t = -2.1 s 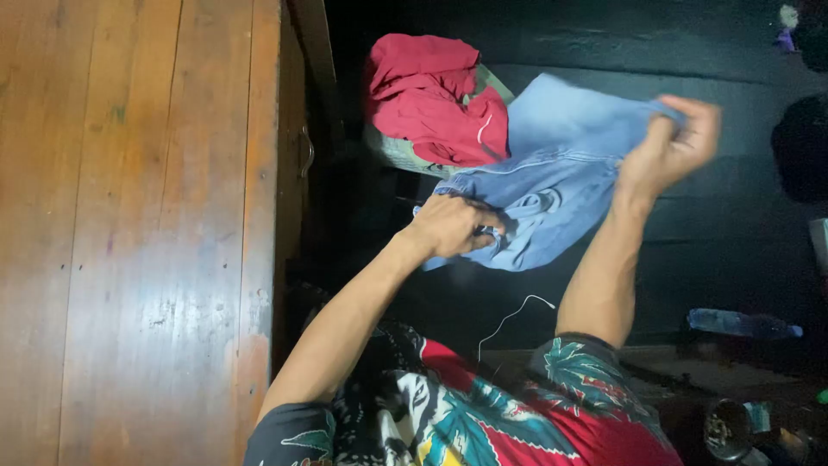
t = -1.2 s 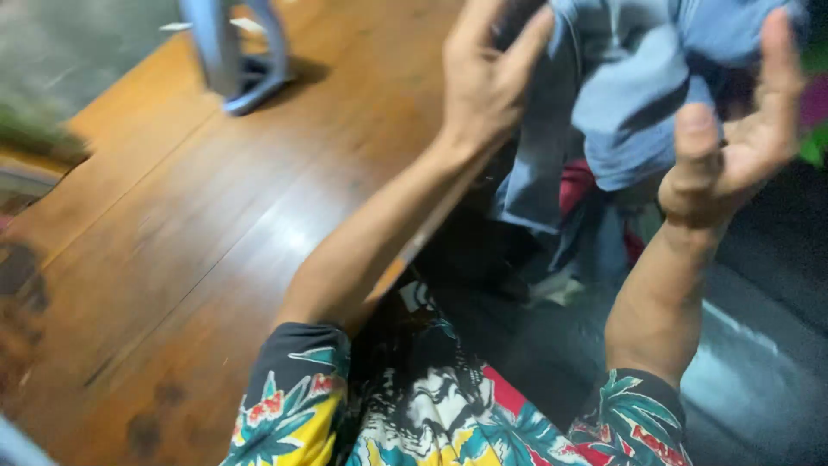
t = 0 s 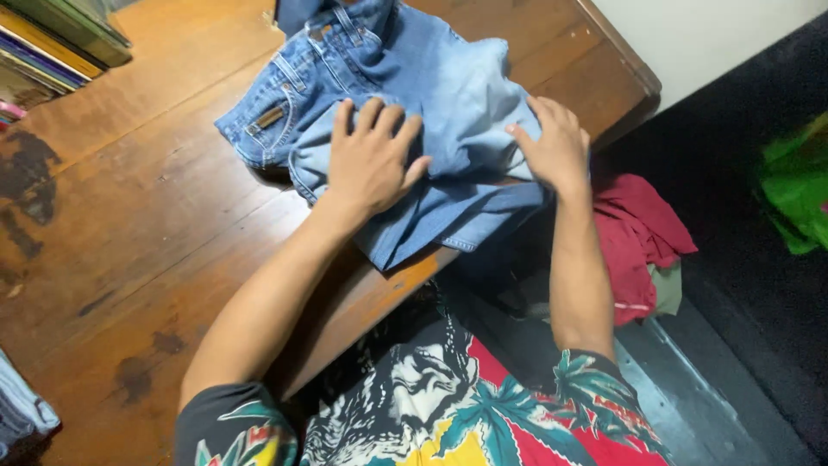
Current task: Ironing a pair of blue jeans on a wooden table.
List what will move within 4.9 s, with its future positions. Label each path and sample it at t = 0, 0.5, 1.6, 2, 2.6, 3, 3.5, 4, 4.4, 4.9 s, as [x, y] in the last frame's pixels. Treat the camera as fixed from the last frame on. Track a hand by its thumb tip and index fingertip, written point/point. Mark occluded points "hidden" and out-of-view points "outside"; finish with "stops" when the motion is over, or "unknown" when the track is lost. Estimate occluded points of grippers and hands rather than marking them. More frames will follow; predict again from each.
light blue faded jeans: [414, 129] [395, 142] [275, 210] [288, 204] [391, 175] [449, 139] [390, 149] [353, 138] [325, 124] [331, 122]
left hand: [427, 160]/[416, 122] [395, 167]/[403, 143] [136, 164]/[123, 126] [253, 217]/[245, 203] [365, 214]/[337, 177] [443, 141]/[424, 100] [227, 261]/[188, 255] [137, 219]/[98, 188] [191, 273]/[144, 248] [183, 283]/[137, 253]
right hand: [509, 125]/[528, 99] [458, 191]/[476, 168] [312, 258]/[312, 231] [378, 127]/[380, 73] [541, 102]/[553, 89] [618, 103]/[637, 63] [391, 125]/[392, 114] [374, 122]/[373, 109] [305, 174]/[297, 155] [301, 181]/[286, 158]

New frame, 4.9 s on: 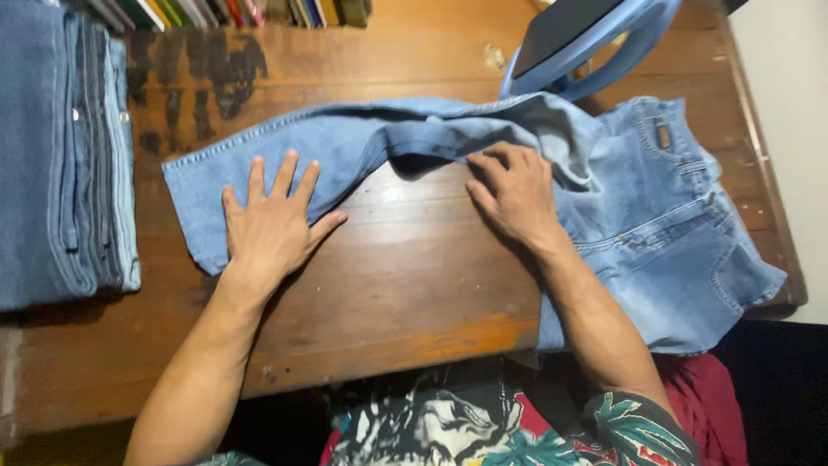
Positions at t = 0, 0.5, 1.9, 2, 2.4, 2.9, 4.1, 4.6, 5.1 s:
light blue faded jeans: [543, 155] [548, 160] [548, 178] [549, 179] [545, 200] [542, 191] [605, 198] [565, 223] [493, 212]
left hand: [341, 215]/[315, 168] [323, 212]/[306, 175] [384, 207]/[368, 155] [383, 198]/[363, 158] [353, 145]/[336, 137] [557, 199]/[563, 158] [651, 321]/[677, 302] [472, 252]/[496, 227] [332, 185]/[323, 171]
right hand: [470, 184]/[471, 159] [477, 182]/[480, 155] [501, 192]/[503, 174] [505, 191]/[506, 174] [510, 221]/[506, 212] [653, 154]/[666, 132] [586, 339]/[590, 323] [575, 369]/[550, 333] [436, 207]/[428, 183]

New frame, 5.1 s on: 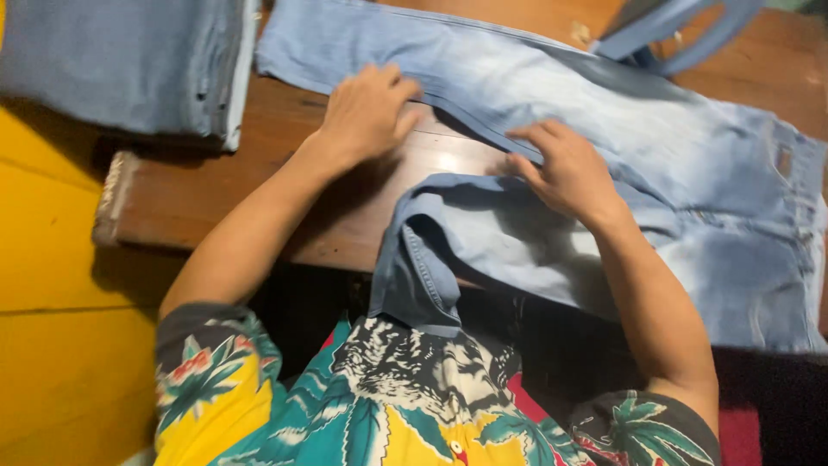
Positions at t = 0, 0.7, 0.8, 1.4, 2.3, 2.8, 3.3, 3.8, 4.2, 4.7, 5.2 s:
light blue faded jeans: [569, 175] [572, 161] [572, 161] [564, 163] [566, 175] [572, 194] [565, 187] [563, 184] [559, 170] stops
blue clothes iron: [673, 30] [673, 30] [673, 30] [673, 30] [673, 30] [673, 30] [673, 30] [673, 30] [691, 8] outside [697, 8]
left hand: [422, 117]/[418, 104] [399, 105]/[394, 86] [400, 105]/[394, 86] [401, 113]/[391, 90] [514, 130]/[512, 118] [678, 201]/[690, 155] [664, 189]/[685, 148] [654, 179]/[675, 147] [549, 94]/[551, 64] [535, 84]/[540, 48] [584, 113]/[606, 84]
right hand: [513, 159]/[511, 137] [475, 127]/[483, 128] [476, 127]/[484, 127] [466, 143]/[468, 136] [654, 156]/[660, 144] [774, 232]/[809, 212] [821, 122]/outside [773, 97]/[793, 75] [711, 24]/[721, 25] outside [757, 137]/[800, 105]

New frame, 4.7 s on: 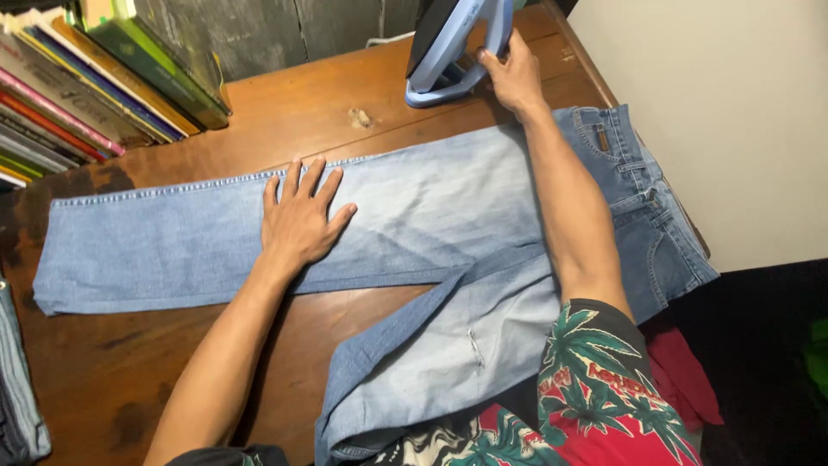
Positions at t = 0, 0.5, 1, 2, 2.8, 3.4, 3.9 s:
light blue faded jeans: [420, 246] [420, 246] [447, 247] [441, 250] [455, 253] [450, 264] [474, 231]
blue clothes iron: [457, 48] [446, 92] stops
left hand: [353, 208]/[339, 172] [408, 209]/[411, 177] [503, 216]/[498, 178] [500, 213]/[494, 178] [495, 249]/[482, 239] outside/[380, 450] [496, 433]/[485, 413]
right hand: [481, 53]/[489, 40] [544, 163]/[557, 125] [647, 188]/[653, 175] [637, 172]/[640, 156] [604, 209]/[607, 188] [500, 388]/[517, 369] [645, 305]/[664, 299]

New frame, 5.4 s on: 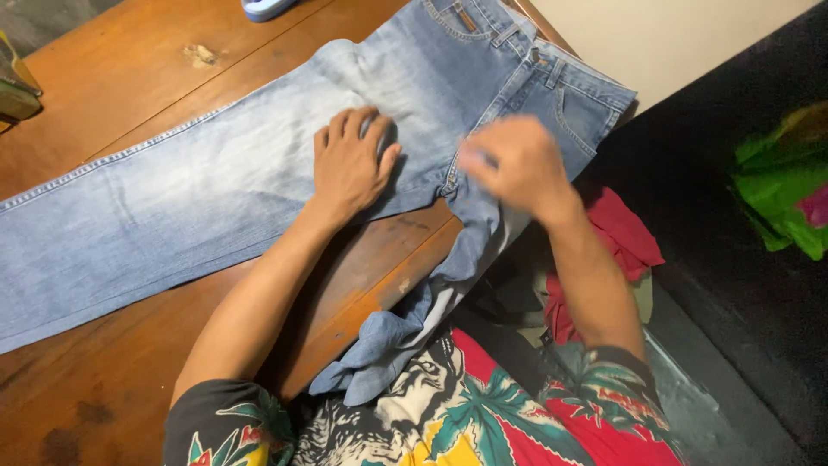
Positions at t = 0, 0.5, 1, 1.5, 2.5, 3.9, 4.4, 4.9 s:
light blue faded jeans: [362, 162] [355, 156] [347, 142] [356, 142] [326, 174] [309, 166] [320, 169] [332, 160]
left hand: [402, 150]/[389, 120] [395, 126]/[367, 83] [377, 79]/[348, 38] [373, 82]/[341, 41] [151, 195]/[116, 157] [93, 231]/[63, 199] [96, 218]/[69, 188] [371, 141]/[349, 102]
right hand: [452, 159]/[458, 149] [416, 46]/[418, 14] [393, 58]/[393, 24] [407, 27]/outside [257, 190]/[241, 133] [166, 234]/[153, 178] [347, 141]/[346, 93] [365, 112]/[372, 69]

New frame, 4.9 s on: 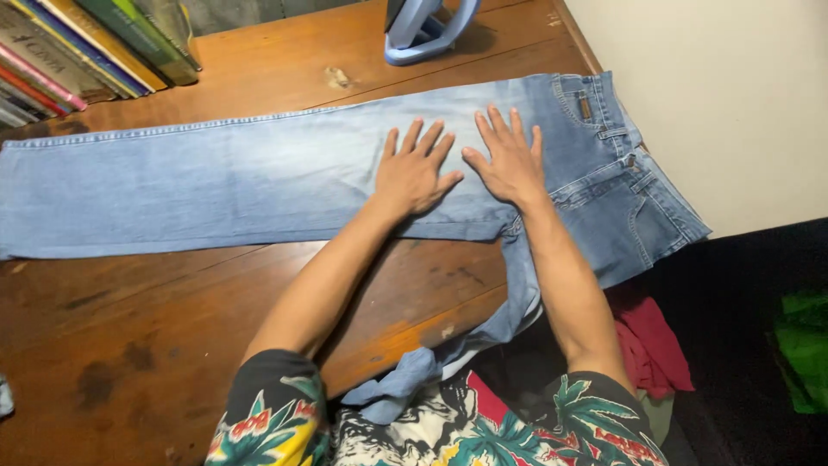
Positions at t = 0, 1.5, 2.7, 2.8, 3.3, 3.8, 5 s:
light blue faded jeans: [420, 181] [416, 175] [441, 181] [444, 181] [455, 180] [486, 196] [425, 175]
left hand: [461, 174]/[451, 138] [411, 166]/[401, 126] [443, 173]/[435, 136] [444, 173]/[434, 136] [490, 228]/[472, 216] [519, 304]/[511, 294] [490, 190]/[459, 179]
right hand: [463, 149]/[478, 116] [467, 145]/[482, 111] [534, 122]/[566, 100] [527, 126]/[559, 100] [590, 127]/[605, 107] [655, 269]/[686, 267] [560, 104]/[560, 92]

